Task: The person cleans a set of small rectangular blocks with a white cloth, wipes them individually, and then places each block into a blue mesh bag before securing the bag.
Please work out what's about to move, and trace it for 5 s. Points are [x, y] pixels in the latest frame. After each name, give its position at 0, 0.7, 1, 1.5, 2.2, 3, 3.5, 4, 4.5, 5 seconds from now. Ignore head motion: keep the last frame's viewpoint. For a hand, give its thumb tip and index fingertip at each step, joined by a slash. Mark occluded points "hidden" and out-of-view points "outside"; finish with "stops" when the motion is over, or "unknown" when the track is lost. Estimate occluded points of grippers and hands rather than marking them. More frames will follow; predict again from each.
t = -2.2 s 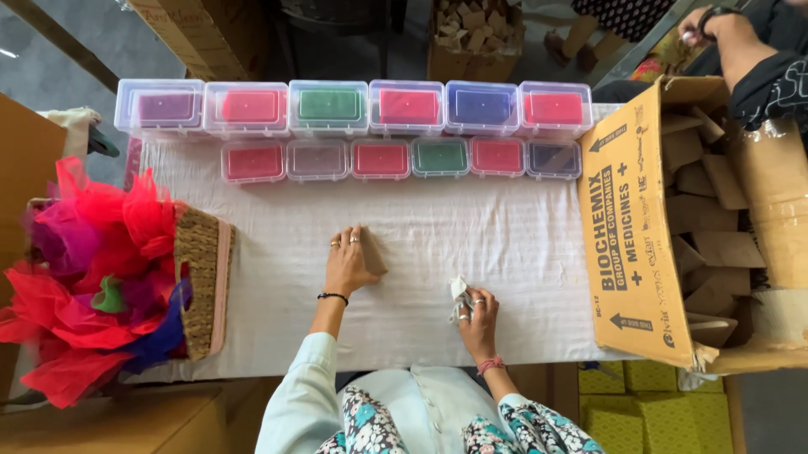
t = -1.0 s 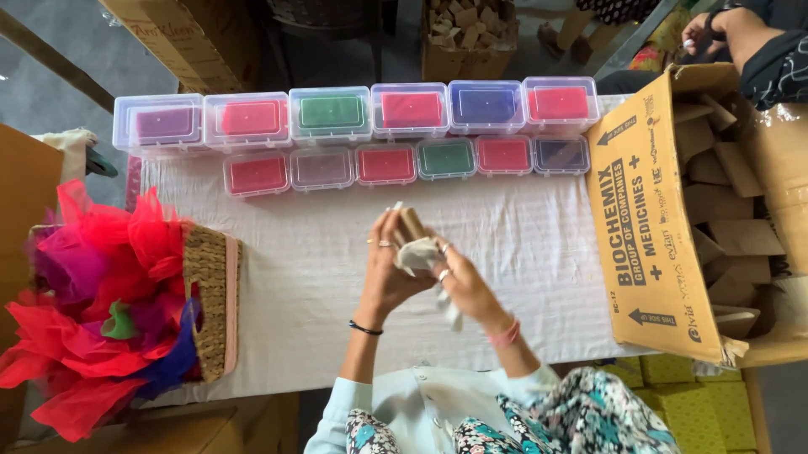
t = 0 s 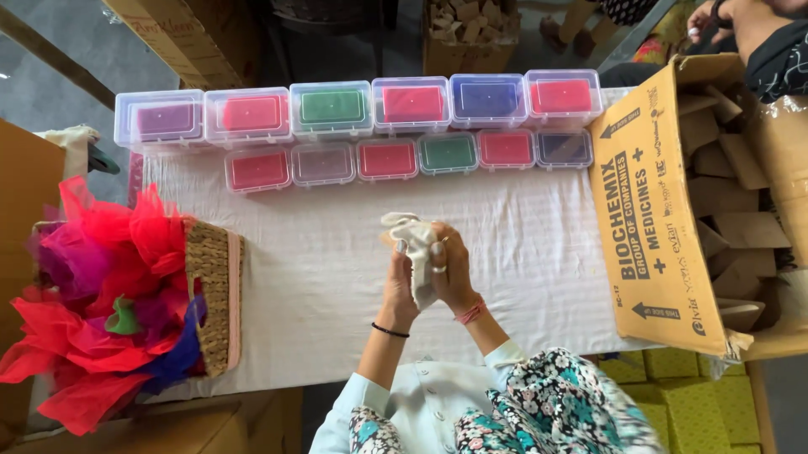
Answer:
small brown rectangular block: [394, 240] [414, 242] [415, 243] [419, 243] [417, 248] [403, 247] stops
white cloth: [417, 250] [456, 221] [414, 241] [448, 227] [489, 262] [552, 232] [538, 256] [530, 259] stops
blue mesh bag: [177, 352] [177, 352] [177, 352] [177, 352] [177, 352] [177, 352] [177, 352] [177, 352] [175, 354] [203, 360]
left hand: [396, 244]/[418, 230] [438, 256]/[387, 222] [448, 268]/[413, 218] [436, 277]/[386, 213] [434, 280]/[394, 216] [406, 318]/[357, 292] [351, 334]/[296, 332] [222, 343]/[172, 343] [206, 355]/[198, 353] [251, 365]/[231, 356]
right hand: [432, 249]/[418, 230] [459, 234]/[461, 208] [436, 258]/[414, 233] [455, 251]/[441, 225] [505, 275]/[490, 253] [519, 269]/[529, 244] [493, 274]/[507, 247] [496, 285]/[510, 261] [451, 295]/[463, 267] [288, 345]/[271, 335]

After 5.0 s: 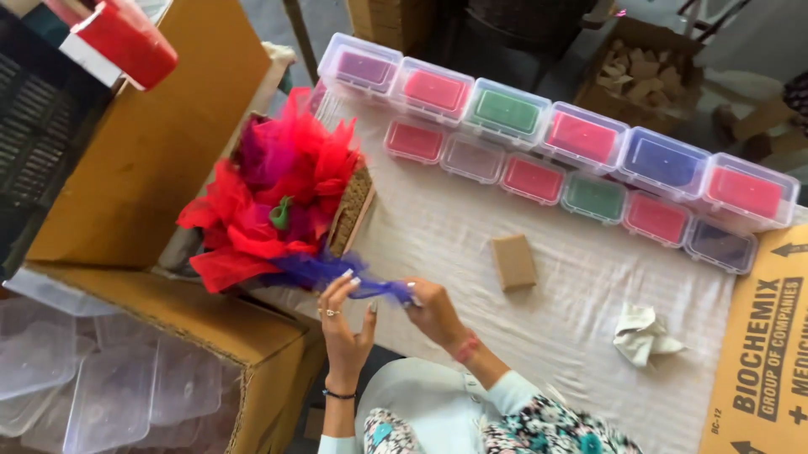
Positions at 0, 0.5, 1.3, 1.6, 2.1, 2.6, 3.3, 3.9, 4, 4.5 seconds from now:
blue mesh bag: [343, 277] [488, 301] [497, 332] [509, 302] [511, 269] [501, 277] [503, 285] stops
left hand: [367, 300]/[355, 284] [369, 253]/[351, 234] [474, 284]/[479, 286] [447, 244]/[455, 235] [478, 247]/[476, 226] [467, 280]/[446, 261] [458, 293]/[449, 292] [448, 297]/[438, 293] [449, 299]/[439, 292] [478, 306]/[470, 284]
right hand: [397, 297]/[388, 282] [528, 313]/[519, 315] [521, 318]/[516, 315] [545, 299]/[543, 283] [554, 277]/[578, 244] [536, 306]/[563, 297] [548, 324]/[562, 317] [492, 325]/[525, 303] [477, 316]/[505, 288] [478, 319]/[501, 285]

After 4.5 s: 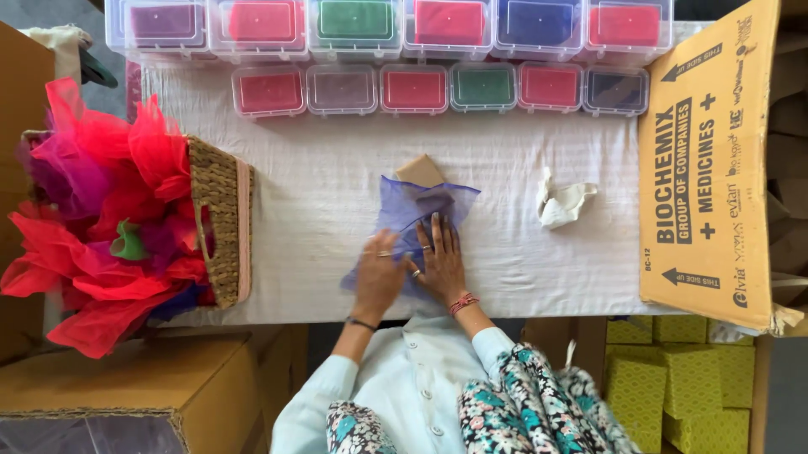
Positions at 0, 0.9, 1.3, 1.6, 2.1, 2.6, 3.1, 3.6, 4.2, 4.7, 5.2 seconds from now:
small brown rectangular block: [423, 182] [422, 180] [420, 177] [475, 157] [514, 212] [465, 223] [405, 218] [393, 221] [395, 223] [400, 227] [408, 217]
blue mesh bag: [414, 230] [406, 244] [395, 242] [404, 240] [419, 218] [415, 205] [400, 211] [394, 212] [394, 212] [402, 217] [410, 206]
left hand: [403, 253]/[388, 235] [426, 264]/[390, 217] [426, 262]/[391, 217] [437, 240]/[419, 202] [412, 171]/[418, 149] [393, 187]/[367, 162] [361, 261]/[359, 255] [363, 268]/[355, 256] [364, 260]/[358, 262] [394, 247]/[387, 215] [395, 234]/[405, 195]
right hand: [412, 263]/[420, 223] [434, 187]/[449, 167] [409, 197]/[436, 162] [457, 178]/[490, 150] [500, 225]/[531, 192] [455, 246]/[480, 205] [403, 244]/[409, 198] [397, 244]/[387, 203] [439, 261]/[450, 254] [433, 192]/[454, 173] [448, 161]/[451, 150]

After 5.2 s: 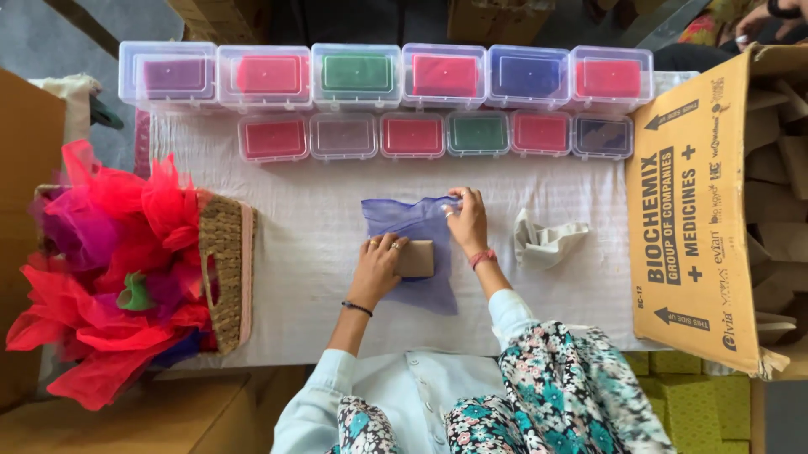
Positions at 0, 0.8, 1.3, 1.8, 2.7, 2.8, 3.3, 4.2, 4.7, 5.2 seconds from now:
blue mesh bag: [410, 248] [402, 254] [408, 248] [407, 241] [402, 241] [403, 236] [395, 238] [399, 260] [407, 265] [406, 264]
left hand: [395, 275]/[405, 238] [384, 309]/[385, 303] [378, 263]/[374, 259] [370, 244]/[364, 245] [362, 233]/[355, 223] [392, 254]/[396, 242] [405, 281]/[401, 247] [405, 281]/[396, 247] [393, 287]/[382, 256] [415, 313]/[407, 299]
right hand: [447, 205]/[450, 195] [430, 312]/[430, 302] [440, 251]/[440, 246] [396, 284]/[392, 261] [399, 281]/[395, 246] [402, 279]/[397, 245] [413, 238]/[409, 228] [417, 258]/[412, 250] [418, 286]/[402, 267] [413, 280]/[406, 262]

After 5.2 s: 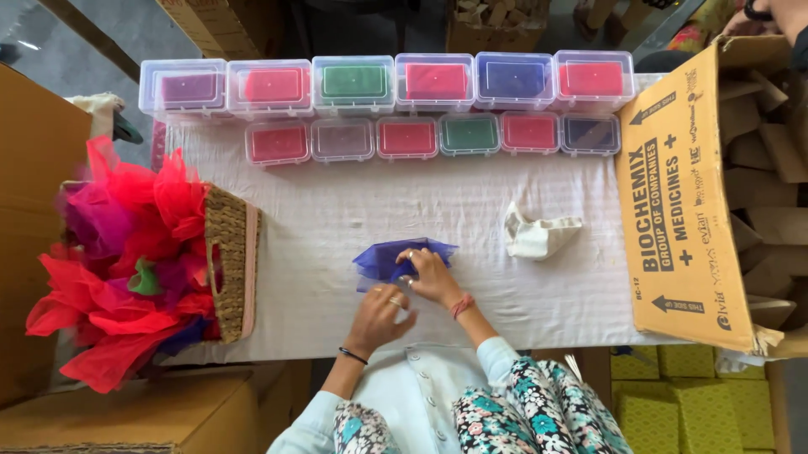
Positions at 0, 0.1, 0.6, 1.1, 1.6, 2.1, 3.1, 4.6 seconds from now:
blue mesh bag: [401, 259] [397, 256] [395, 248] [395, 243] [397, 251] [397, 255] [404, 246] [396, 238]
left hand: [410, 305]/[403, 291] [425, 308]/[419, 288] [435, 273]/[417, 241] [432, 271]/[415, 236] [430, 273]/[408, 240] [409, 286]/[393, 246] [404, 270]/[401, 258] [368, 248]/[365, 237]
right hand: [409, 274]/[401, 256] [408, 258]/[404, 247] [409, 228]/[400, 222] [403, 217]/[398, 213] [412, 236]/[410, 225] [420, 277]/[408, 242] [422, 210]/[424, 206] [414, 235]/[417, 234]

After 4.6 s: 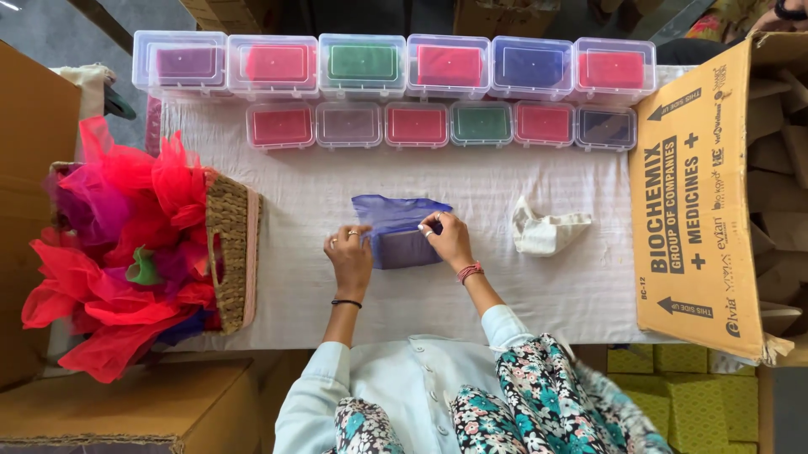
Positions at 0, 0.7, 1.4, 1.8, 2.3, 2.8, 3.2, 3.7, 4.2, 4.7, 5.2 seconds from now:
small brown rectangular block: [407, 248] [405, 248] [404, 248] [405, 250] [407, 255] [408, 256] [409, 257] [422, 272] [430, 263] stops
blue mesh bag: [403, 230] [397, 230] [401, 234] [408, 245] [410, 253] [410, 254] [411, 255] [423, 270] [431, 262] stops
left hand: [373, 239]/[371, 229] [410, 271]/[407, 230] [412, 268]/[402, 234] [412, 269]/[390, 234] [395, 283]/[370, 249] [388, 270]/[395, 260] [402, 277]/[398, 245] [414, 283]/[415, 267] [420, 258]/[423, 249] [414, 279]/[422, 267] [395, 284]/[405, 273]
right hand: [421, 227]/[424, 226] [412, 212]/[415, 193] [419, 218]/[417, 210] [416, 275]/[407, 244] [420, 272]/[405, 250] [418, 274]/[406, 251] [420, 275]/[413, 246] [439, 288]/[427, 268] [447, 257]/[443, 249] [458, 265]/[441, 250] [457, 284]/[442, 256]

